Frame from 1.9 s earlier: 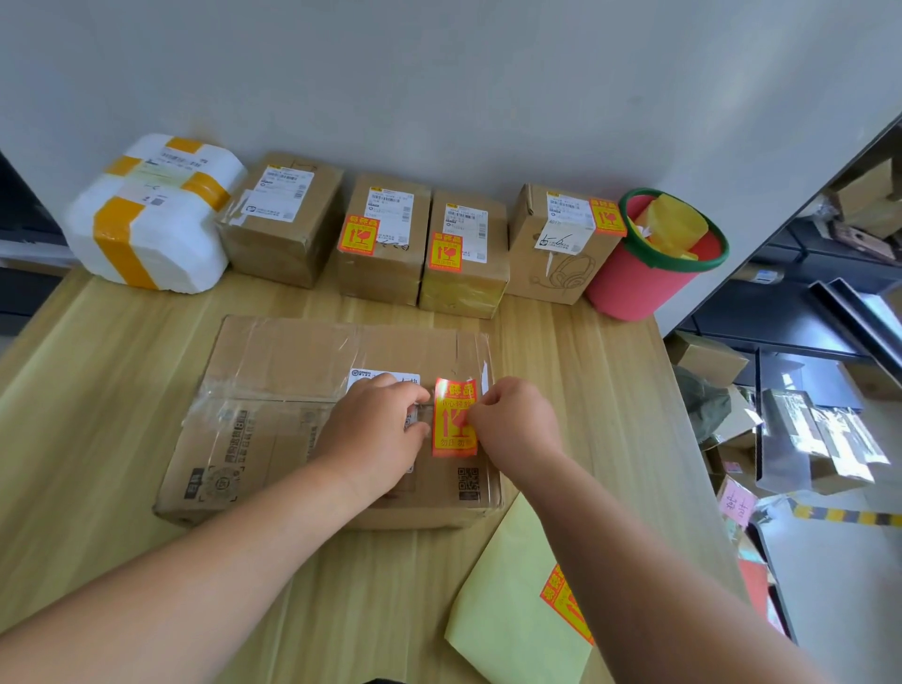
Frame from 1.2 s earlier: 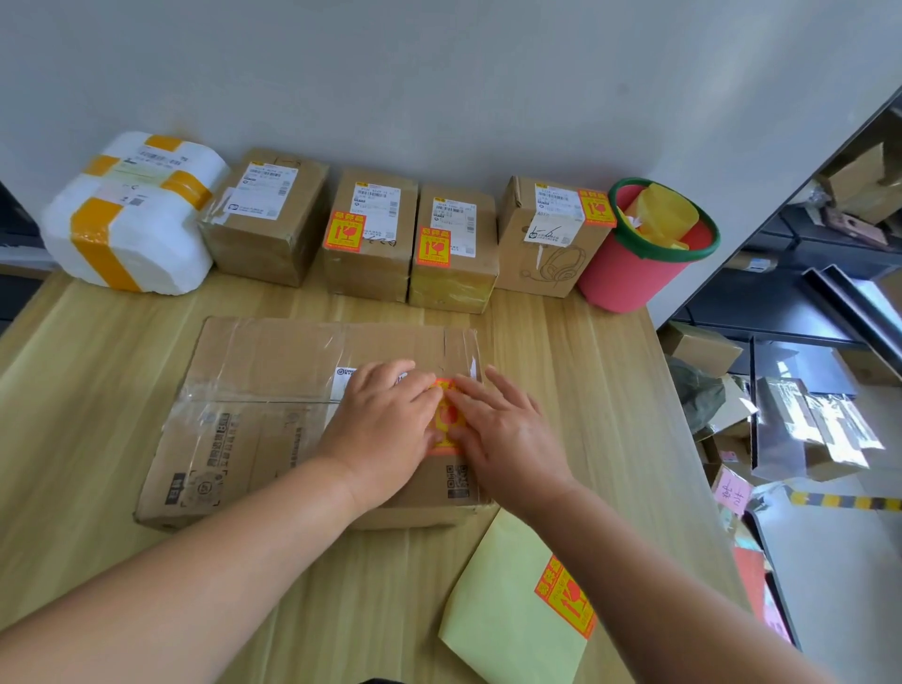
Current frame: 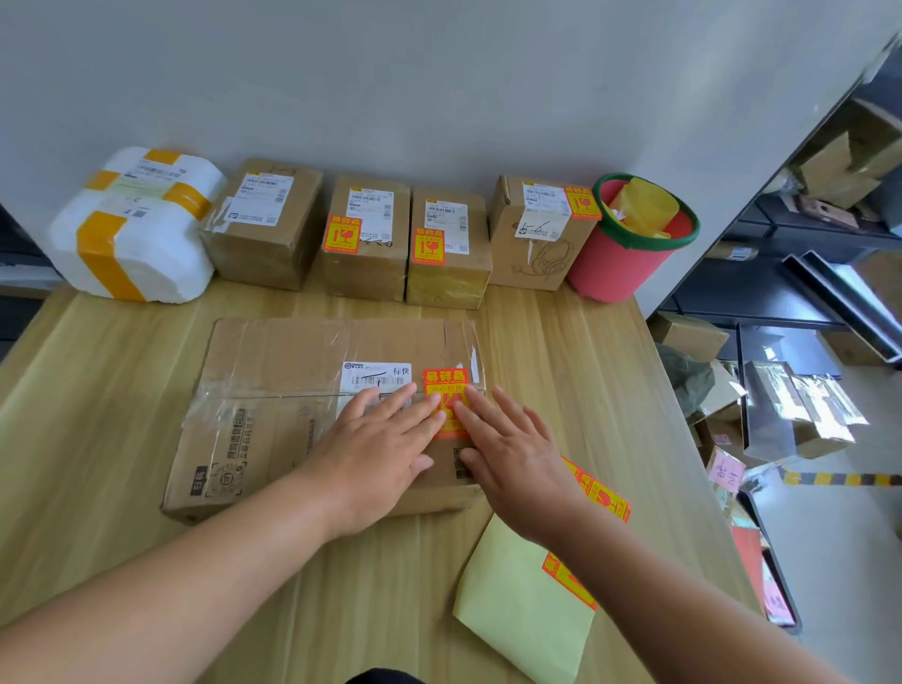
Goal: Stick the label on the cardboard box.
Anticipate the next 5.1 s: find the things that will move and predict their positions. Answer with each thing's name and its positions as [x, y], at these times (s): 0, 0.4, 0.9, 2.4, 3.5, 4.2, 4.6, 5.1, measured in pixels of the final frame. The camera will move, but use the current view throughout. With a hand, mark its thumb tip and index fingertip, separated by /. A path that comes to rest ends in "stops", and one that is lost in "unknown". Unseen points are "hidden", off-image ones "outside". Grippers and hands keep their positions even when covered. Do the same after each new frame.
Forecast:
large SF cardboard box: [327, 413] [327, 413] [336, 405] [585, 328] [591, 321] stops
small cardboard box marked 1-8: [264, 223] [264, 223] [264, 223] [264, 223] [264, 223] [264, 223] [259, 215] [256, 344]
yellow sticker backing sheet: [536, 578] [536, 578] [536, 578] [536, 578] [447, 523] [472, 482] stops
red and yellow fragile sticker: [447, 402] [672, 313] stops
left hand: [434, 450]/[448, 397] [410, 477]/[395, 378] [305, 498]/[246, 373] [561, 367]/[512, 277] [404, 417]/[386, 351] [255, 251]/[228, 192] [250, 258]/[226, 206] [243, 411]/[194, 338]
right hand: [461, 446]/[455, 396] [438, 499]/[471, 395] [433, 479]/[477, 373] [666, 385]/[687, 335] [443, 501]/[472, 458] [281, 252]/[288, 211] [267, 254]/[275, 207] [270, 419]/[278, 355]

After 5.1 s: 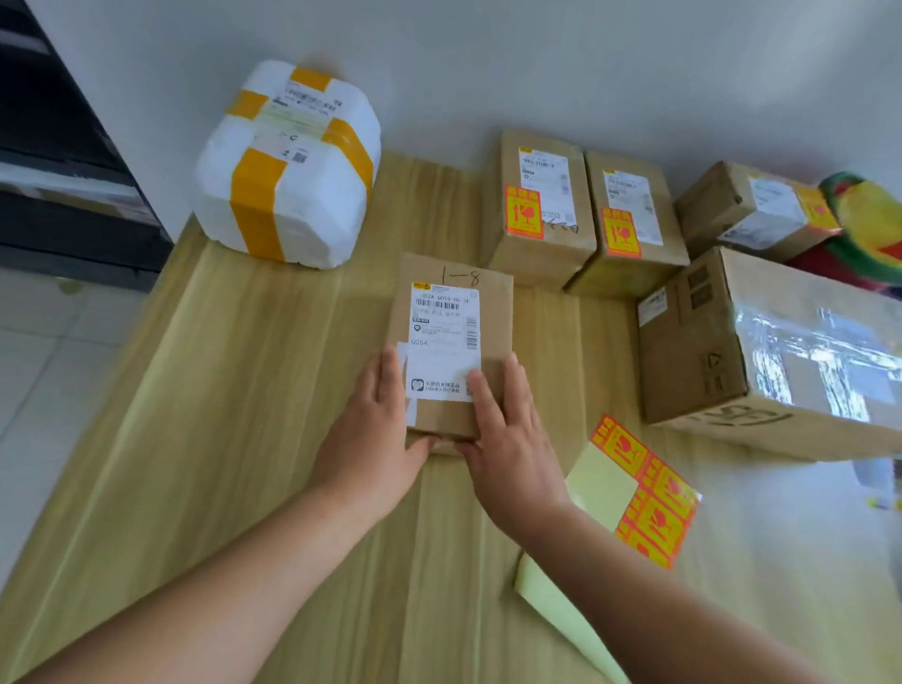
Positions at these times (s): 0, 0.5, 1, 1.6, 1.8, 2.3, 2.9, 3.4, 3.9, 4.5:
small cardboard box marked 1-8: [451, 350] [445, 457] stops
yellow sticker backing sheet: [613, 515] [613, 515] [570, 524] [547, 572] [545, 572] [557, 585] [613, 636] [654, 666] outside [694, 669]
red and yellow fragile sticker: [620, 444] [620, 444] [620, 444] [620, 444] [620, 444] [620, 444] [639, 485] [653, 503] [680, 510] [710, 517]
left hand: [441, 431]/[389, 338] [454, 588]/[427, 472] [574, 605]/[518, 537] [595, 563]/[543, 506] [577, 587]/[537, 504] [591, 565]/[532, 514] [682, 576]/[698, 582] [714, 600]/[765, 629] [753, 633]/[798, 662] [686, 596]/[725, 601]
right hand: [458, 439]/[474, 365] [496, 581]/[528, 497] outside/[610, 652] [634, 664]/[642, 597] [604, 615]/[650, 536] [614, 609]/[635, 546] [703, 586]/[696, 563] [772, 603]/[757, 605] [799, 639]/[777, 639] [855, 605]/[842, 618]

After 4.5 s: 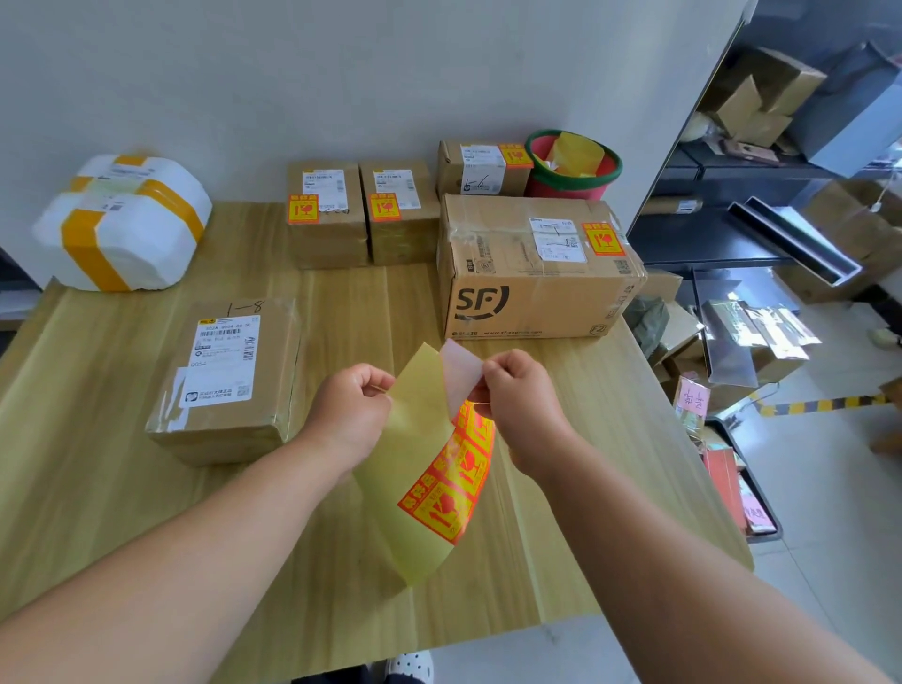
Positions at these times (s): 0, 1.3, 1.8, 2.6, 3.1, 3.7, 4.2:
yellow sticker backing sheet: [423, 463] [374, 442] stops
red and yellow fragile sticker: [461, 374] [242, 333] [176, 347] [164, 386] [171, 396] stops
left hand: [381, 398]/[399, 388] [227, 326]/[233, 329] [149, 332]/[149, 340] [133, 388]/[144, 360] [149, 406]/[158, 362] [161, 407]/[170, 363] [162, 411]/[167, 367]
right hand: [494, 369]/[480, 376] [249, 313]/[230, 320] [202, 344]/[196, 351] [195, 381]/[187, 389] [200, 388]/[198, 396] [207, 393]/[199, 395] [187, 380]/[198, 373]

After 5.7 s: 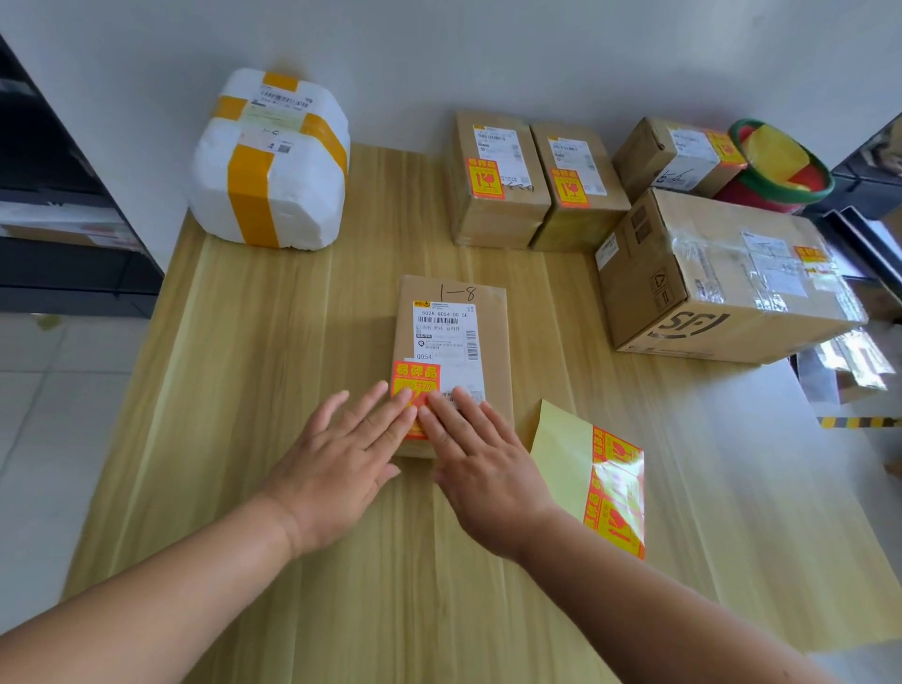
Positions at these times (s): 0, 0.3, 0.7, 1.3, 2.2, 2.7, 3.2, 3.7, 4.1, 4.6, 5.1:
small cardboard box marked 1-8: [452, 362] [452, 362] [444, 353] [401, 223] [409, 168] stops
white foam box with yellow tape: [269, 158] [269, 158] [269, 158] [269, 158] [269, 158] [274, 172] [313, 317] [385, 377] stops
yellow sticker backing sheet: [589, 479] [589, 479] [589, 479] [589, 479] [589, 479] [589, 479] [589, 479] [589, 479] [586, 503] [618, 491] [770, 505]
red and yellow fragile sticker: [414, 392] [417, 393] [385, 161] stops
red and yellow fragile sticker: hidden hidden hidden hidden hidden hidden hidden hidden [609, 522] [609, 522] [743, 424]
left hand: [395, 465]/[403, 414] [376, 468]/[392, 422] [407, 439]/[391, 357] [375, 257]/[396, 218] [326, 162]/[298, 101] [258, 183]/[223, 174] [302, 382]/[255, 332] [460, 470]/[442, 396] [554, 491]/[507, 450] [576, 468]/[573, 448] [801, 463]/[801, 428]
right hand: [436, 468]/[427, 410] [436, 479]/[424, 420] [451, 442]/[472, 371] [437, 271]/[429, 220] [338, 175]/[342, 126] [295, 210]/[319, 160] [358, 390]/[375, 321] [498, 473]/[524, 411] [631, 533]/[655, 500] [668, 506]/[664, 491] [788, 461]/[793, 457]

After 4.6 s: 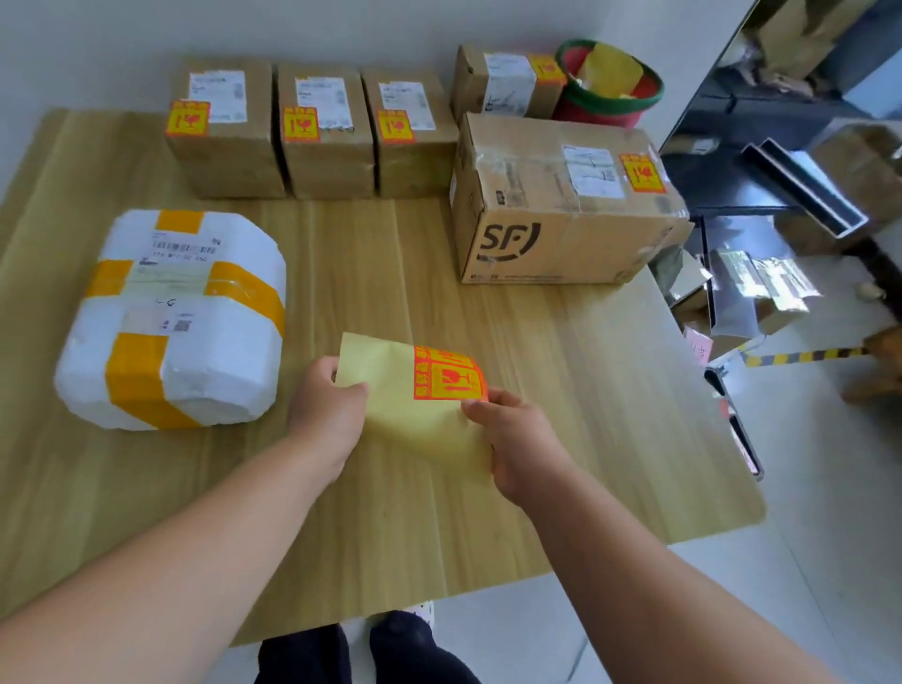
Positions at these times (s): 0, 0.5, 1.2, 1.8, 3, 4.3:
yellow sticker backing sheet: [416, 402] [465, 364] [470, 426] [471, 414] [442, 410] [442, 410]
red and yellow fragile sticker: [447, 381] [469, 300] [476, 310] [482, 321] [348, 293] [145, 315]
left hand: [359, 381]/[358, 362] [472, 314]/[476, 281] [531, 302]/[532, 308] [480, 286]/[483, 304] [328, 258]/[335, 264] [22, 266]/[27, 265]
right hand: [459, 409]/[460, 396] [483, 320]/[469, 310] [526, 316]/[546, 321] [516, 329]/[524, 323] [382, 314]/[386, 300] [164, 305]/[149, 303]

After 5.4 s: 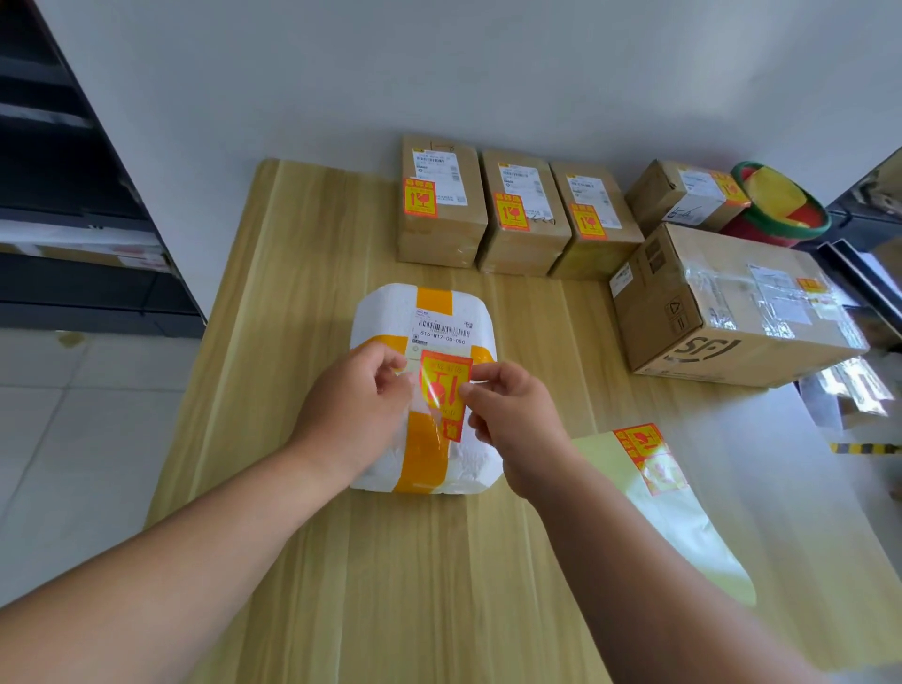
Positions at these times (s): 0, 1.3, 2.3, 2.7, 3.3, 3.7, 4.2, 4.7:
red and yellow fragile sticker: [444, 391] [455, 371] [433, 423] [431, 428] [430, 428] [428, 427] [429, 423] [430, 418]
left hand: [412, 368]/[410, 361] [412, 371]/[411, 380] [408, 397]/[414, 386] [411, 408]/[415, 390] [413, 416]/[416, 385] [420, 441]/[419, 396] [417, 470]/[410, 418] [421, 440]/[417, 388]
right hand: [459, 390]/[463, 379] [475, 387]/[475, 394] [464, 437]/[458, 441] [459, 424]/[454, 439] [451, 412]/[472, 402] [442, 441]/[444, 402] [433, 456]/[449, 411] [447, 447]/[461, 399]

